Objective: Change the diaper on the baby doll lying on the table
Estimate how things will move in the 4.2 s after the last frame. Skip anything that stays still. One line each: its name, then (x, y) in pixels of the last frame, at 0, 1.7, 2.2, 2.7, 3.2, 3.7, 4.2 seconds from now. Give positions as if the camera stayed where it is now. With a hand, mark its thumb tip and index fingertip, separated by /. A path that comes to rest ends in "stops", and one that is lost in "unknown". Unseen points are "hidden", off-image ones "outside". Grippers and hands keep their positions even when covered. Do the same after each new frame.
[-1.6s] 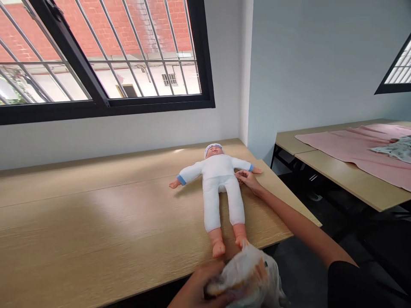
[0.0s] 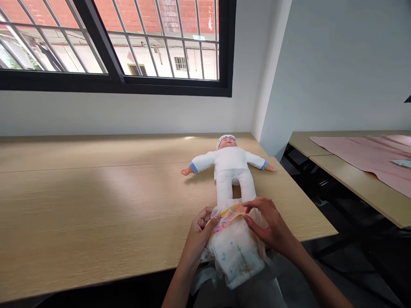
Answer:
white diaper with colorful waistband: (236, 246) (250, 238) (256, 244) (261, 248) (261, 245) (299, 240) hidden
right hand: (247, 217)/(244, 208) (268, 224)/(260, 218) (301, 272)/(285, 269) (281, 239)/(271, 232) (279, 228)/(266, 222) (325, 215)/(311, 207) unknown

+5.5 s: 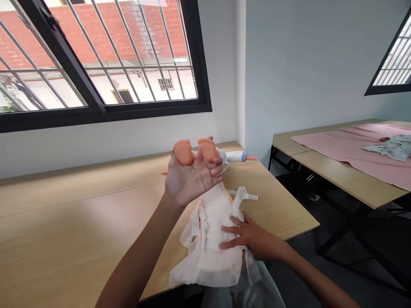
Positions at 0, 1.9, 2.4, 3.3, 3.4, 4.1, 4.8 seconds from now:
baby doll in white outfit: (207, 164) (215, 174) (213, 180) (214, 180) (215, 180) (215, 182) (206, 170)
white diaper with colorful waistband: (215, 235) (217, 190) (211, 207) (213, 209) (213, 209) (216, 210) (221, 211)
left hand: (194, 145)/(213, 139) (211, 191)/(232, 194) (200, 228)/(213, 230) (207, 235)/(217, 240) (207, 236)/(217, 241) (210, 237)/(223, 241) (174, 188)/(188, 191)
right hand: (240, 257)/(220, 249) (243, 183)/(234, 181) (245, 174)/(241, 175) (244, 180)/(240, 177) (243, 180)/(240, 178) (235, 187)/(233, 187) (228, 195)/(226, 190)

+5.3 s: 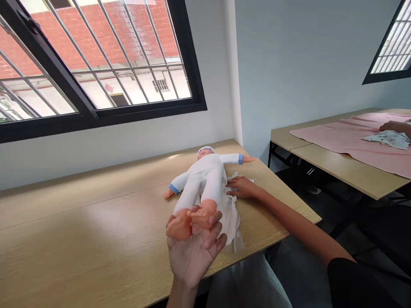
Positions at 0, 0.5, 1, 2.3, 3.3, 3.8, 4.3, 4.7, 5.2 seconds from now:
baby doll in white outfit: (207, 174) (214, 181) (214, 181) (211, 183) (211, 180) stops
white diaper with colorful waistband: (225, 212) (218, 209) (220, 210) (215, 217) (213, 178) (216, 182) stops
left hand: (180, 211)/(193, 215) (214, 236)/(228, 236) (199, 276)/(231, 255) (201, 230)/(197, 207) (196, 176)/(196, 179) (190, 173)/(198, 186) (200, 180)/(201, 179) (200, 182)/(200, 183) (179, 180)/(182, 186)
right hand: (227, 194)/(225, 189) (234, 191)/(232, 193) (234, 187)/(232, 189) (240, 221)/(230, 227) (225, 159)/(224, 164) (235, 157)/(229, 169) (226, 167)/(229, 167) (228, 169)/(230, 169) (235, 163)/(238, 168)

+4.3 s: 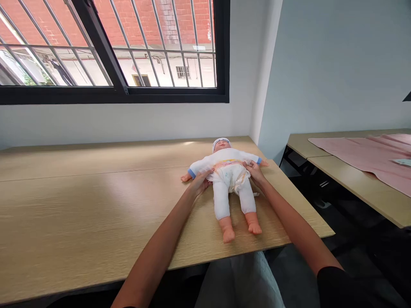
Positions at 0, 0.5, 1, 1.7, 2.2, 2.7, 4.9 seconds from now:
left hand: (215, 169)/(216, 168) (215, 171)/(214, 172) (195, 165)/(196, 171) (247, 170)/(245, 175) stops
right hand: (242, 162)/(244, 162) (243, 164)/(244, 164) (250, 160)/(252, 165) (244, 181)/(247, 181) (247, 181)/(247, 180) (251, 189)/(244, 181) (249, 161)/(249, 161)

